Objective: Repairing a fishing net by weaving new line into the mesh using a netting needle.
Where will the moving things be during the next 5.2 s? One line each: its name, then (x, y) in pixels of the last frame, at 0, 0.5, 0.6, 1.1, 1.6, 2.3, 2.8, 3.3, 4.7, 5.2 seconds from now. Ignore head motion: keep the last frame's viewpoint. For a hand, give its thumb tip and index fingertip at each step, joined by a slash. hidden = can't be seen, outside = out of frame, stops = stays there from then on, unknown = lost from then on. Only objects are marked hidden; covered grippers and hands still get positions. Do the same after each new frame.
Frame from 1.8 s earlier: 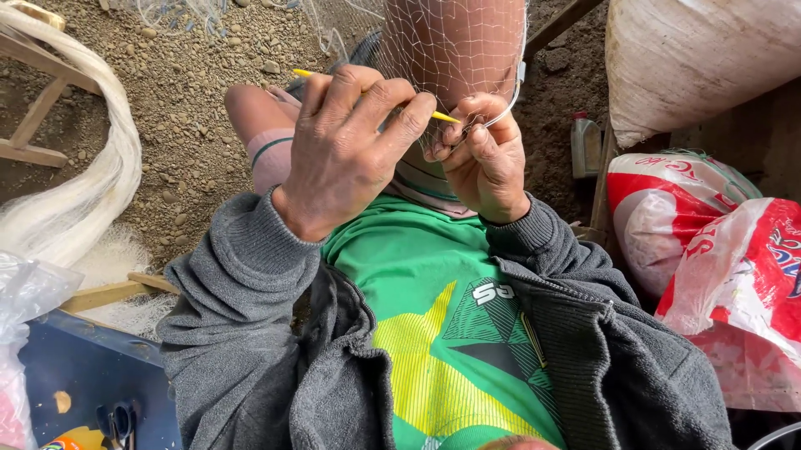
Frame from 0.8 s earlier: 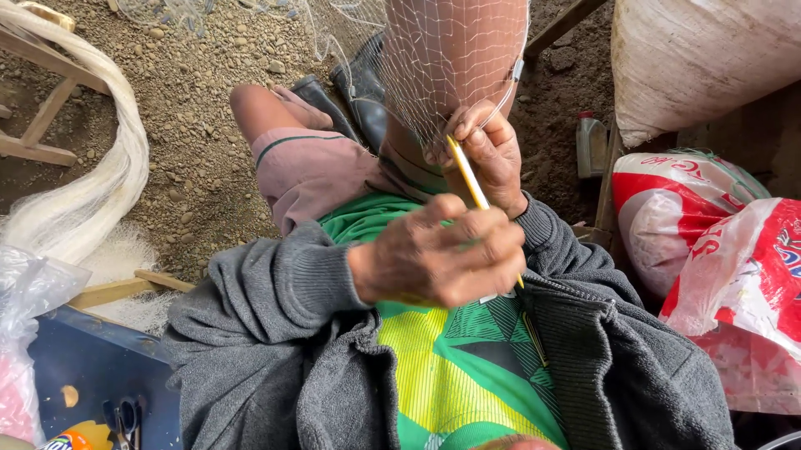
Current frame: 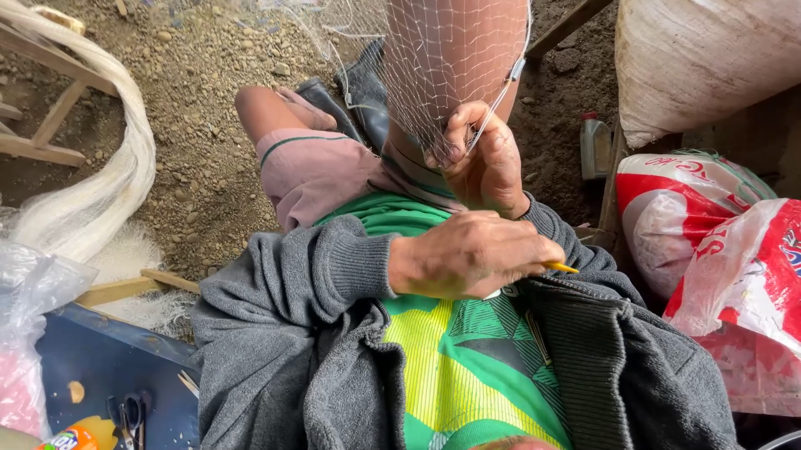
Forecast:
yellow netting needle: (532, 259) (529, 253) (513, 240) (326, 70) (389, 116) (377, 137) (409, 139) (284, 82) (226, 202) (375, 157)
white mesh fishing net: (448, 67) (446, 74) (447, 70) (446, 74) (455, 72) (446, 77) (445, 74) (445, 81) stops
left hand: (545, 267)/(550, 261) (542, 262)/(561, 256) (522, 248)/(547, 243) (331, 81)/(340, 51) (385, 116)/(413, 87) (398, 124)/(416, 123) (442, 150)/(447, 141) (251, 76)/(249, 58) (233, 207)/(230, 164) (390, 146)/(397, 142)
right hand: (497, 140)/(455, 121) (458, 143)/(444, 139) (461, 141)/(449, 140) (459, 146)/(449, 137) (441, 146)/(443, 145) (452, 143)/(449, 145) (444, 144)/(444, 142) (451, 145)/(440, 145) (446, 151)/(440, 150) (446, 152)/(438, 145)

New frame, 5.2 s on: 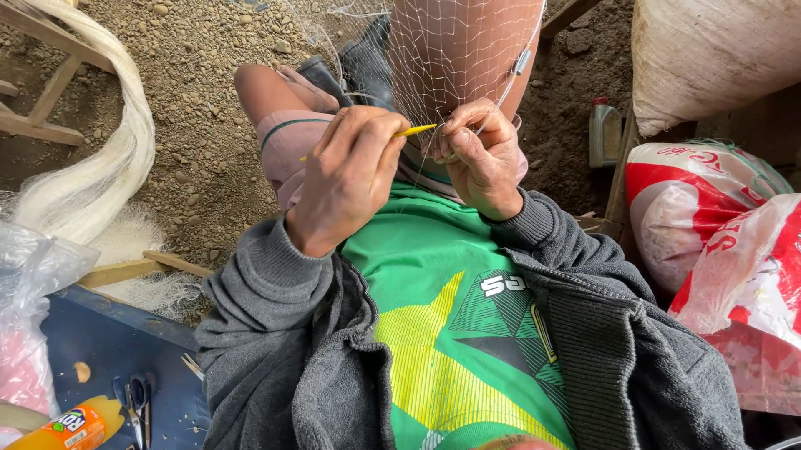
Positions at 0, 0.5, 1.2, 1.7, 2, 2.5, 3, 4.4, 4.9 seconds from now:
yellow netting needle: (382, 139) (416, 127) (402, 175) (403, 161) (405, 179) (404, 177) (402, 161) (391, 156) (383, 165)
white mesh fishing net: (457, 63) (454, 57) (450, 64) (450, 67) (451, 68) (451, 70) (451, 70) (449, 76) (447, 78)
left hand: (397, 127)/(405, 123) (414, 134)/(429, 92) (386, 206)/(400, 184) (360, 136)/(367, 124) (381, 140)/(389, 127) (415, 153)/(416, 138) (400, 158)/(410, 140) (412, 142)/(418, 133) (413, 153)/(418, 153)
right hand: (456, 134)/(447, 127) (449, 135)/(442, 129) (438, 140)/(437, 135) (438, 140)/(433, 135) (441, 142)/(437, 136) (440, 143)/(434, 137) (440, 144)/(434, 137) (430, 150)/(429, 144) (428, 152)/(425, 137)

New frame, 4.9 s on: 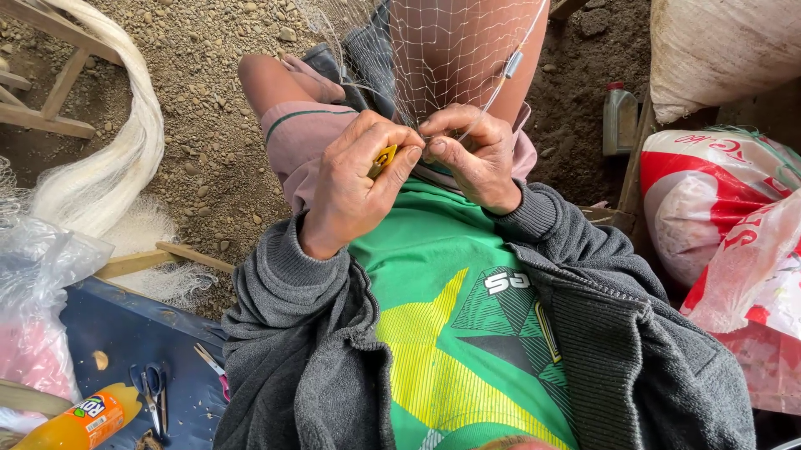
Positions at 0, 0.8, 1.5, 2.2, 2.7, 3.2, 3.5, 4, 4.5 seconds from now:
yellow netting needle: (386, 156) (369, 192) (353, 213) (335, 200) (381, 124) (343, 94) (346, 73) (381, 73) (492, 161)
white mesh fishing net: (453, 63) (455, 63) (455, 64) (461, 46) (466, 24) stops
left hand: (416, 144)/(422, 143) (395, 177)/(405, 171) (387, 197)/(397, 194) (366, 184)/(377, 174) (375, 132)/(398, 97) (405, 93)/(394, 79) (399, 69)/(407, 70) (420, 81)/(440, 60) (527, 193)/(535, 205)
right hand: (433, 142)/(430, 126) (434, 141)/(428, 135) (434, 143)/(428, 138) (480, 119)/(460, 121) (504, 106)/(483, 108) (493, 110)/(479, 108) (489, 114)/(475, 111) (486, 116)/(472, 114) (451, 112)/(462, 118)

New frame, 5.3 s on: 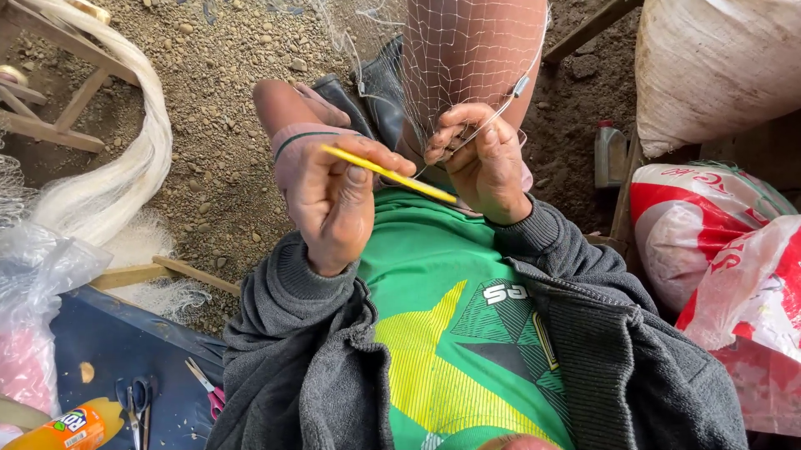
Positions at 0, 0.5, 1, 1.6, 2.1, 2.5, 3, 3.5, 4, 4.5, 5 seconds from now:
yellow netting needle: (389, 174) (416, 138) (427, 144) (418, 217) (424, 274) (368, 193) (382, 168) (416, 236) (418, 229) (390, 158) (414, 145)
left hand: (357, 169)/(368, 158) (408, 142)/(418, 126) (418, 145)/(432, 109) (412, 271)/(430, 254) (421, 271)/(442, 266) (389, 178)/(385, 138) (426, 150)/(448, 140) (434, 210)/(457, 200) (441, 214)/(470, 192) (420, 148)/(438, 130) (430, 142)/(432, 135)
right hand: (491, 128)/(449, 117) (455, 137)/(449, 131) (452, 142)/(448, 133) (446, 145)/(442, 140) (439, 152)/(438, 134) (432, 154)/(437, 133) (433, 156)/(439, 137) (439, 166)/(442, 157) (452, 167)/(457, 155) (471, 148)/(461, 147) (469, 145)/(460, 145)

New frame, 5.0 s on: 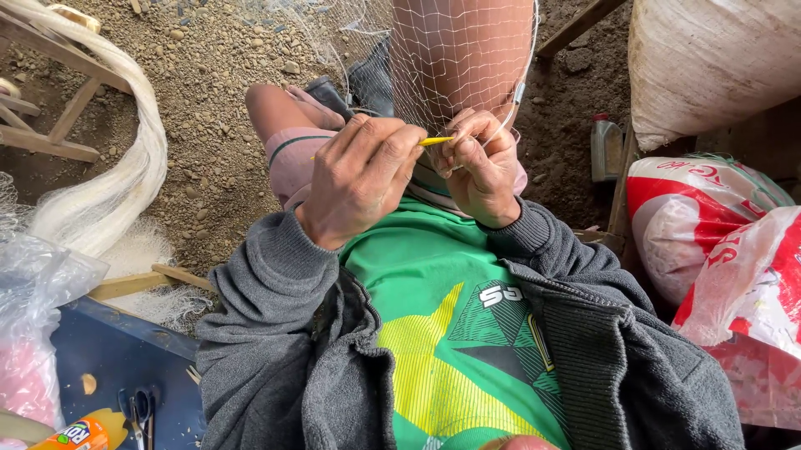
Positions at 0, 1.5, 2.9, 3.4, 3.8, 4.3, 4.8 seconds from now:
yellow netting needle: (407, 145) (309, 188) (360, 146) (363, 144) (400, 149) (421, 141) (362, 105)
left hand: (422, 141)/(424, 134) (288, 201)/(287, 181) (401, 144)/(409, 136) (402, 138)/(410, 137) (439, 163)/(445, 133) (432, 149)/(443, 135) (403, 137)/(421, 140)
right hand: (464, 143)/(454, 143) (427, 151)/(435, 141) (453, 142)/(441, 141) (453, 139)/(442, 138) (454, 140)/(447, 138) (444, 149)/(440, 144) (432, 151)/(431, 149)

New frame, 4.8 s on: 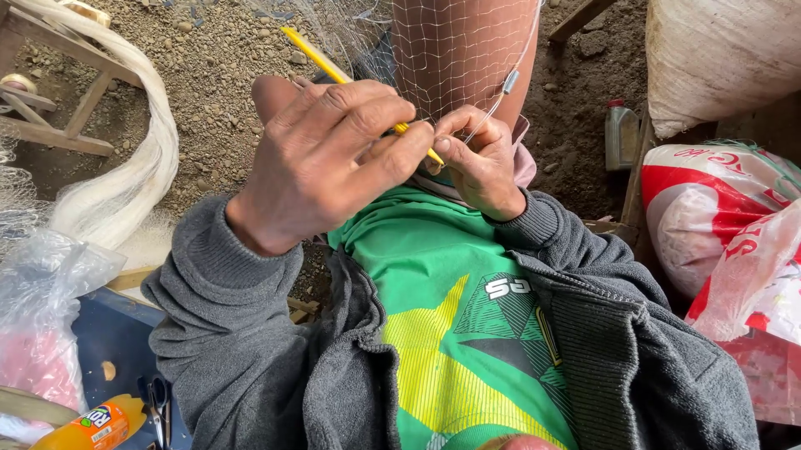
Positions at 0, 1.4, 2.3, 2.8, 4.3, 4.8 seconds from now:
yellow netting needle: (363, 96) (308, 50) (368, 249) (377, 244) (377, 275) (418, 295)
white mesh fishing net: (456, 61) (453, 67) (456, 68) (457, 74) (454, 82) (452, 84)
left hand: (406, 129)/(425, 131) (240, 12)/(260, 5) (359, 252)/(372, 240) (368, 243)/(382, 230) (367, 279)/(388, 267) (408, 297)/(429, 289)
right hand: (438, 142)/(437, 140) (442, 138)/(437, 141) (455, 135)/(449, 136) (459, 143)/(452, 140) (451, 156)/(449, 152) (446, 160)/(440, 156)

